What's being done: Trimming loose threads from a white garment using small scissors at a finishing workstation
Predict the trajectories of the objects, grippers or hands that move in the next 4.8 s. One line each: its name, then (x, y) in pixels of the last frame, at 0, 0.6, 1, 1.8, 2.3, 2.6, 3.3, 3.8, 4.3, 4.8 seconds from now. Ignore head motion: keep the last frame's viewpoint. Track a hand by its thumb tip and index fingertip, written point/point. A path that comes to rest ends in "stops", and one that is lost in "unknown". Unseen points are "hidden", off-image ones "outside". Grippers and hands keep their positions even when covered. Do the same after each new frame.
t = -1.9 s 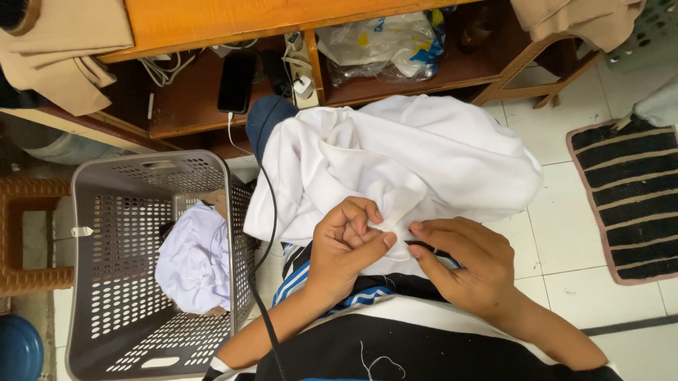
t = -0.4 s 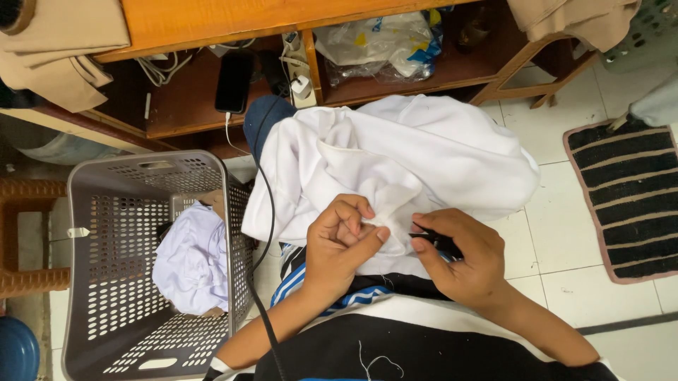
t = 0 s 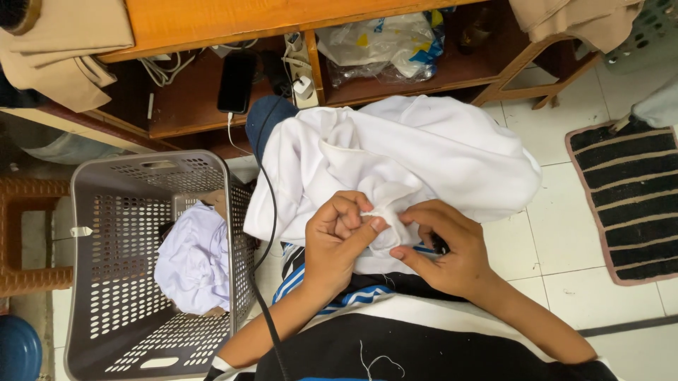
black thread snips: (438, 243) (453, 234) (448, 239) (461, 298) (459, 306) (455, 303) (437, 284) (424, 270) (431, 238) (411, 233)
left hand: (378, 218)/(355, 226) (407, 250)/(399, 220) (378, 229)/(376, 239) (385, 262)/(386, 268) (409, 263)/(412, 251) (404, 257)/(410, 252) (379, 245)/(383, 250) (379, 230)/(379, 246) stops
right hand: (392, 243)/(400, 220) (427, 220)/(424, 211) (427, 228)/(427, 213) (430, 245)/(440, 251) (437, 252)/(438, 254) (425, 250)/(434, 254) (419, 251)/(419, 256) (392, 257)/(404, 229) (427, 251)/(417, 223) (407, 241)/(414, 225)

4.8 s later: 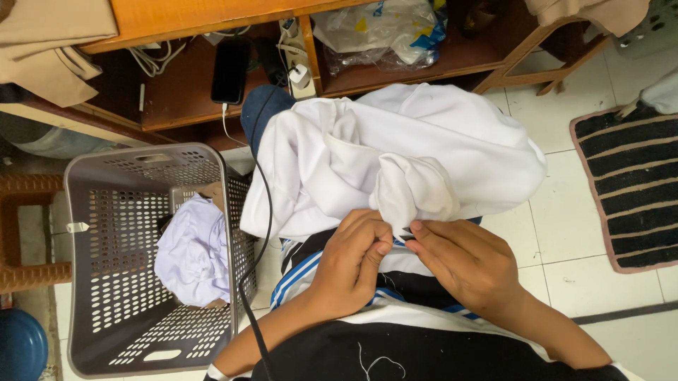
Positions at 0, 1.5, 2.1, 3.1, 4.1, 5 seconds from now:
black thread snips: (413, 235) (443, 271) hidden (453, 282) (453, 297) (439, 297)
left hand: (382, 238)/(384, 253) (342, 236)/(354, 256) (387, 230)/(385, 213) (379, 240)/(393, 217) (387, 240)/(377, 217) (401, 254)/(389, 234)
right hand: (409, 244)/(416, 227) (427, 227)/(419, 230) (402, 276)/(401, 278) (434, 243)/(425, 234) (457, 280)/(445, 280) (416, 268)/(423, 281)

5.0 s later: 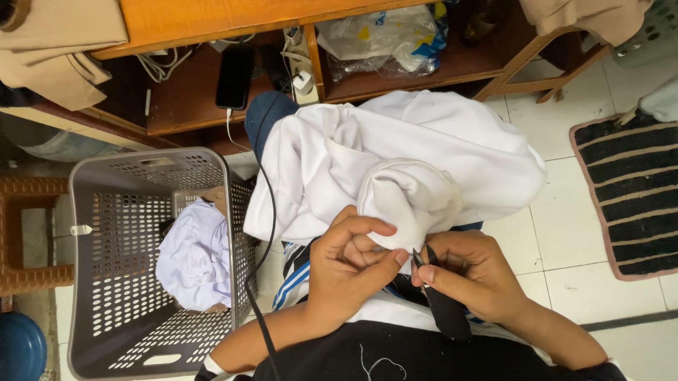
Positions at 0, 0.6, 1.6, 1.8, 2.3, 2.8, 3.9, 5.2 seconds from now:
black thread snips: (441, 297) (438, 288) (438, 287) (438, 287) (438, 287) (438, 285) (441, 275) (433, 276)
left hand: (403, 255)/(391, 235) (401, 251)/(388, 233) (401, 249)/(387, 233) (401, 250)/(387, 232) (400, 250)/(386, 232) (400, 249)/(385, 235) (393, 239)/(380, 228) (398, 248)/(397, 219)
right hand: (418, 268)/(425, 282) (416, 261)/(419, 274) (414, 260)/(418, 274) (414, 260)/(417, 275) (414, 261)/(418, 274) (416, 258)/(419, 272) (429, 241)/(432, 256) (442, 243)/(419, 247)

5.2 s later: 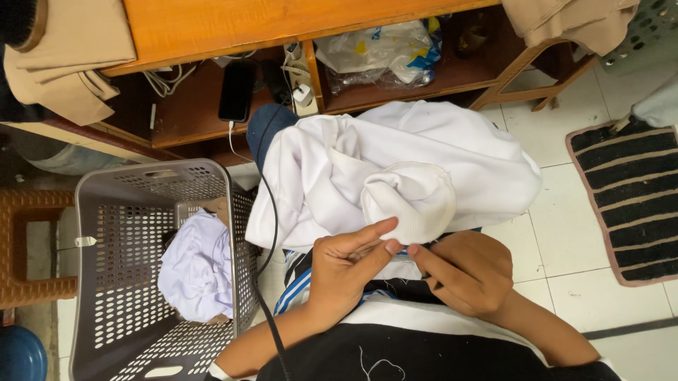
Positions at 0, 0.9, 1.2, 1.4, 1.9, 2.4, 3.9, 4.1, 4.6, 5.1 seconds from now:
black thread snips: (428, 275) (479, 212) (472, 217) (456, 237) (477, 219) (453, 256) stops
left hand: (394, 250)/(393, 222) (380, 240)/(386, 230) (366, 240)/(342, 208) (421, 262)/(404, 216) (419, 258)/(409, 243) (417, 255)/(415, 244) (420, 266)/(413, 246) (421, 267)/(414, 248) (422, 267)/(416, 242) (422, 268)/(404, 243)
right hand: (436, 244)/(414, 248) (445, 202)/(452, 195) (444, 208)/(441, 205) (427, 236)/(423, 231) (484, 225)/(444, 212) (436, 261)/(433, 242) (427, 256)/(422, 247) (427, 257)/(426, 255) (429, 255)/(427, 250) (424, 257)/(421, 249)

